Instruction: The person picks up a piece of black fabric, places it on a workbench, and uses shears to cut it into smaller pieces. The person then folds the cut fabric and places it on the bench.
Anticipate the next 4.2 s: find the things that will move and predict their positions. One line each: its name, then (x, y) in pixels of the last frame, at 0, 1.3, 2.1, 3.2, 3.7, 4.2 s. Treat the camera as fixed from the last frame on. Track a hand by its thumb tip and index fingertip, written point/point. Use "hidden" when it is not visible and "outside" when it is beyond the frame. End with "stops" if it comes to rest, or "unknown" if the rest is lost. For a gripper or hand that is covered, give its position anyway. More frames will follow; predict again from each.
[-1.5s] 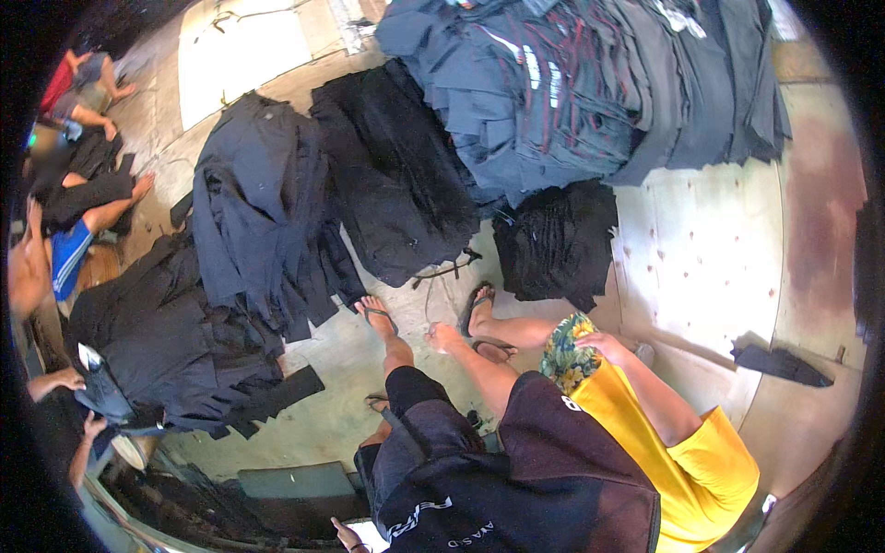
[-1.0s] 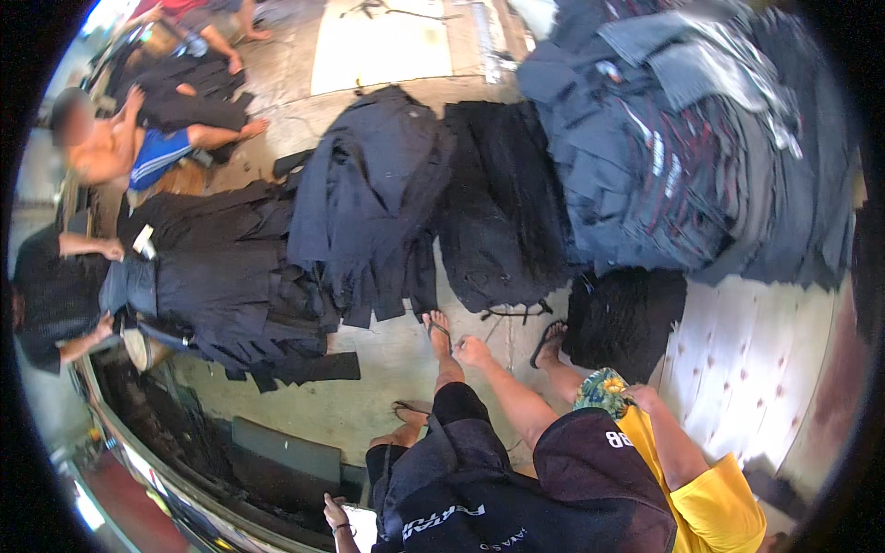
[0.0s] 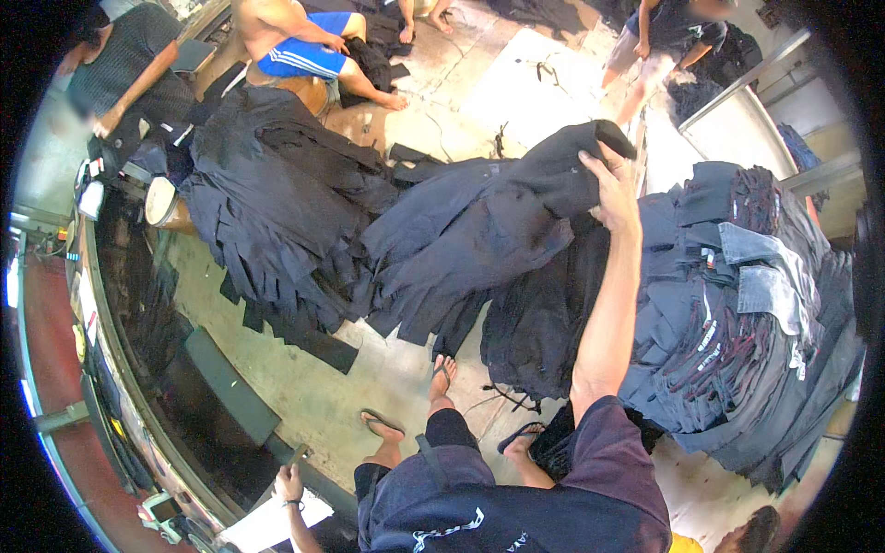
black trousers: (526, 205) (291, 372) (271, 397) (253, 426) (290, 431) (327, 435)
left hand: (297, 462)/(297, 470) (285, 453)/(246, 416) (176, 458)/(177, 442) (189, 493)/(186, 475) (256, 487)/(253, 465) (328, 504)/(293, 475)
right hand: (577, 161)/(578, 143) (254, 415)/(264, 405) (226, 425)/(195, 391) (187, 446)/(204, 438) (276, 469)/(285, 455) (311, 474)/(321, 470)

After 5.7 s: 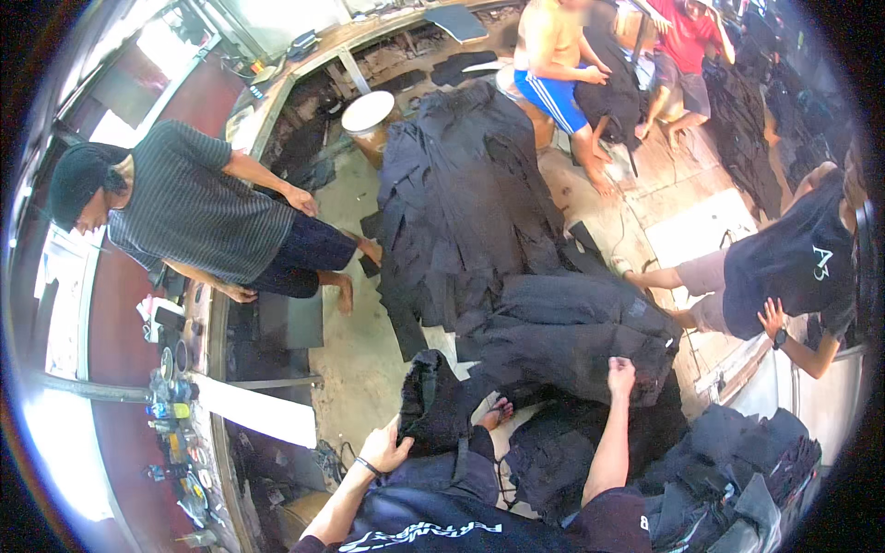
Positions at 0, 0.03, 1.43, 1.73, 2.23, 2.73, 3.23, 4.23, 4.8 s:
black trousers: (436, 401) (436, 399) (347, 206) (367, 226) (389, 228) (366, 179) (315, 124) (446, 86) (472, 34)
left hand: (414, 442)/(408, 414) (412, 441)/(405, 412) (366, 245)/(368, 246) (387, 247)/(381, 251) (421, 264)/(409, 261) (358, 181)/(357, 186) (322, 136)/(323, 142) (444, 66)/(441, 74) (446, 26)/(440, 36)
right hand: (610, 359)/(613, 363) (597, 356)/(601, 358) (377, 186)/(389, 177) (405, 209)/(414, 204) (440, 232)/(442, 240) (384, 170)/(389, 168) (326, 101)/(332, 101) (490, 89)/(484, 92) (477, 17)/(478, 22)

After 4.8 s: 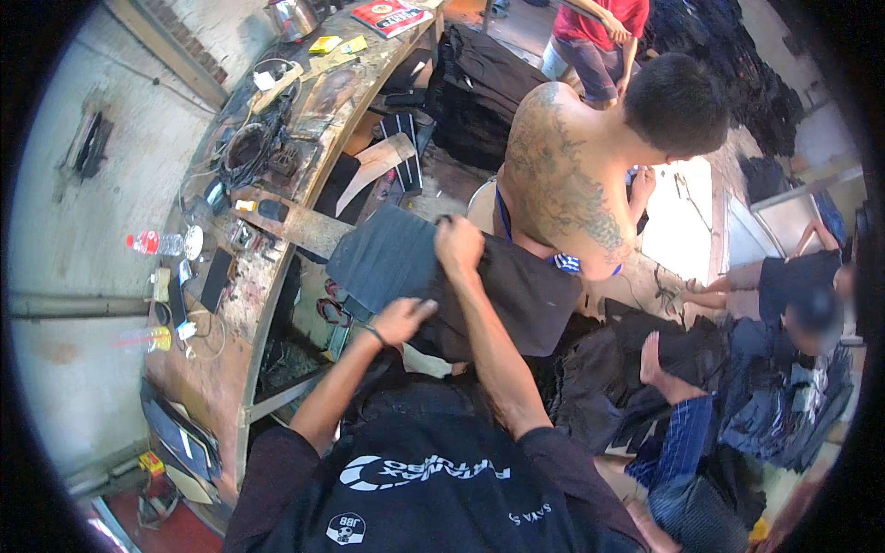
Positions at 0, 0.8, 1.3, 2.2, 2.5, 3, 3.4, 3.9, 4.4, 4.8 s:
black trousers: (509, 297) (450, 283) (438, 283) (436, 273) (446, 285) (429, 280) (425, 282) (429, 279) (426, 273) (416, 272)
left hand: (434, 304)/(421, 315) (417, 272)/(435, 260) (408, 250)/(425, 237) (395, 233)/(382, 199) (413, 269)/(391, 230) (419, 326)/(427, 321) (417, 337)/(421, 337) (414, 318)/(427, 326) (389, 283)/(375, 274) (418, 254)/(395, 216)
right hand: (444, 221)/(449, 227) (435, 343)/(443, 342) (392, 340)/(402, 342) (571, 302)/(576, 309) (586, 308)/(589, 322) (564, 289)/(570, 288) (562, 282)/(562, 288) (563, 282)/(563, 288) (565, 282)/(566, 288) (506, 280)/(514, 256)

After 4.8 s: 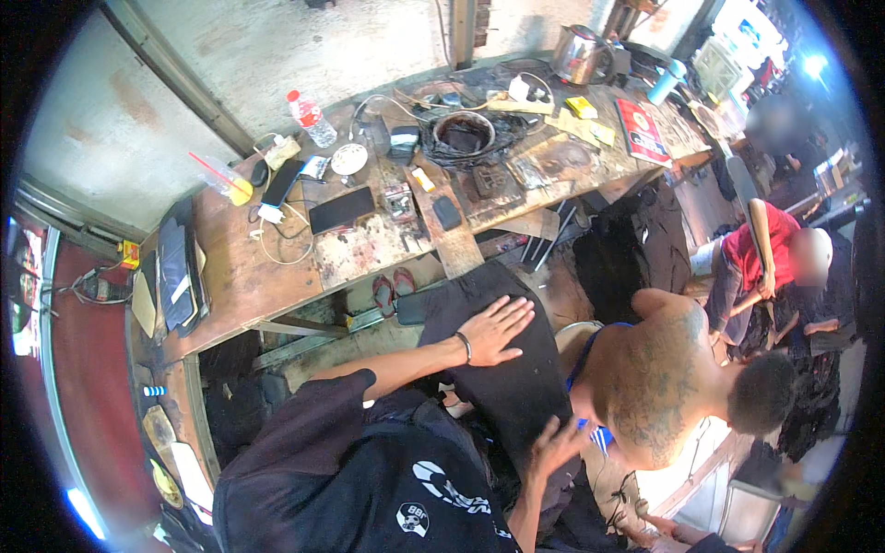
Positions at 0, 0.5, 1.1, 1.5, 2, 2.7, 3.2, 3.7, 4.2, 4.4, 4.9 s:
black trousers: (505, 362) (509, 360) (515, 377) (517, 380) (519, 381) (512, 382) (510, 381) (514, 367) (531, 386) (540, 393) (556, 436)
left hand: (520, 353)/(531, 311) (489, 360)/(509, 325) (517, 364)/(538, 327) (514, 366)/(537, 327) (508, 366)/(534, 336) (472, 350)/(477, 349) (463, 364)/(469, 365) (495, 343)/(504, 308) (557, 317)/(554, 303) (544, 323)/(551, 301) (573, 428)/(587, 413)
right hand: (556, 421)/(576, 411) (547, 406)/(573, 395) (557, 432)/(581, 433) (555, 433)/(578, 433) (552, 431)/(576, 434) (553, 433)/(577, 436) (553, 433)/(576, 435) (551, 428)/(575, 431) (487, 463)/(510, 471) (436, 497)/(447, 503) (350, 486)/(349, 480)

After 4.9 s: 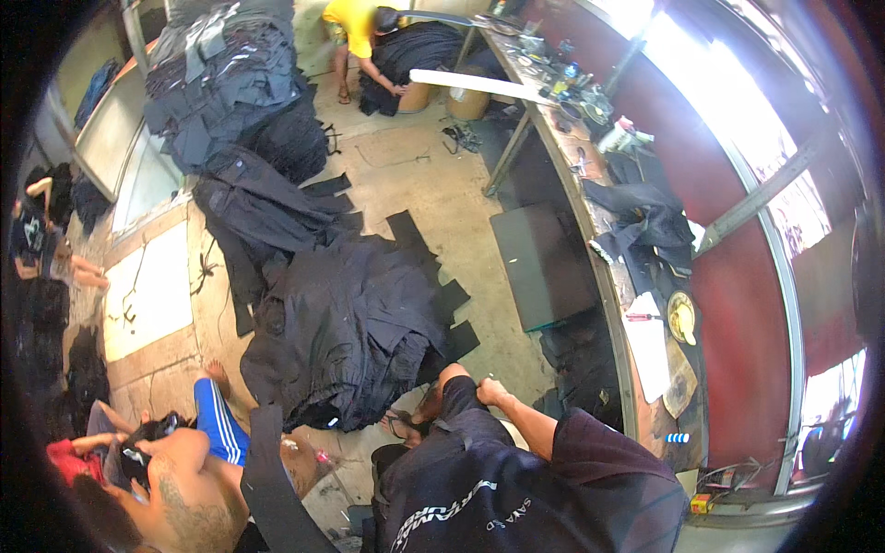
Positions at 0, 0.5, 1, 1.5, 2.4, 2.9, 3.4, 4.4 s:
black trousers: (270, 484) (265, 477) (264, 461) (267, 457) (259, 402) (306, 390) (429, 370) (395, 534)
large metal shears: (579, 166) (579, 166) (579, 166) (579, 166) (579, 166) (579, 166) (575, 150) (299, 539)
left hand: (257, 500)/(247, 506) (261, 473)/(248, 480) (276, 455)/(262, 466) (272, 492)/(261, 502) (247, 433)/(250, 428) (297, 418)/(281, 442) (402, 408)/(394, 413) outside/(393, 552)
right hand: (478, 390)/(479, 389) (465, 347)/(468, 344) (499, 271)/(505, 272) (450, 331)/(452, 327) (467, 282)/(468, 279) (562, 169)/(577, 175) (561, 158)/(562, 157) (319, 535)/(318, 533)

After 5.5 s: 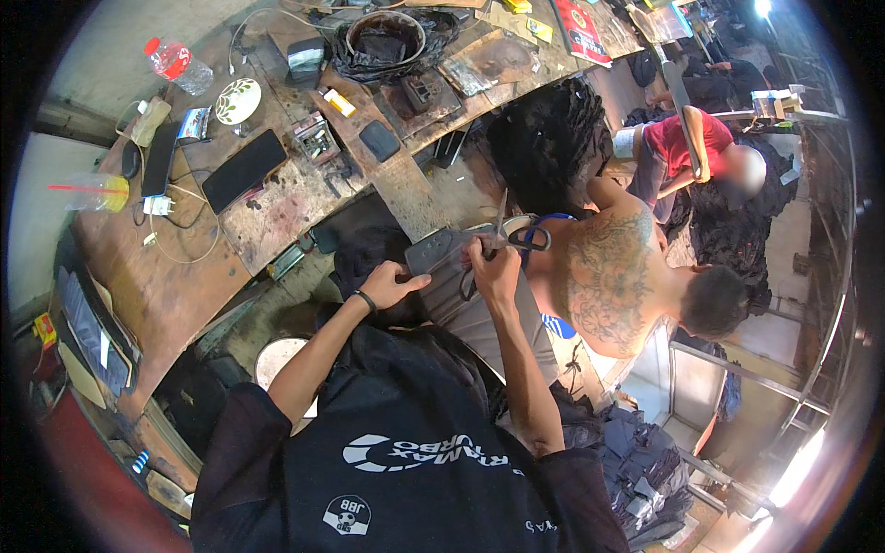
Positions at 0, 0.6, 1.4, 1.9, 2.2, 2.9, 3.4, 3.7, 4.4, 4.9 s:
black trousers: (371, 256) (363, 261) (363, 270) (363, 269) (362, 270) (361, 275) (359, 273) stops
large metal shears: (501, 243) (496, 232) (494, 223) (479, 210) (469, 236) (500, 236) (493, 233) (486, 226) (503, 246) (505, 242)
left hand: (431, 279)/(407, 288) (420, 270)/(401, 269) (415, 271)/(400, 277) (415, 270)/(399, 276) (413, 269)/(399, 276) (406, 272)/(394, 279) (401, 273)/(390, 278) (403, 272)/(391, 278) (394, 272)/(382, 280) (393, 274)/(382, 280)
right hand: (475, 239)/(475, 242) (473, 237)/(474, 245) (472, 235)/(475, 241) (462, 229)/(476, 238) (457, 245)/(468, 233) (477, 235)/(472, 244) (476, 233)/(472, 242) (463, 239)/(477, 249) (475, 239)/(469, 249) (479, 238)/(477, 245)

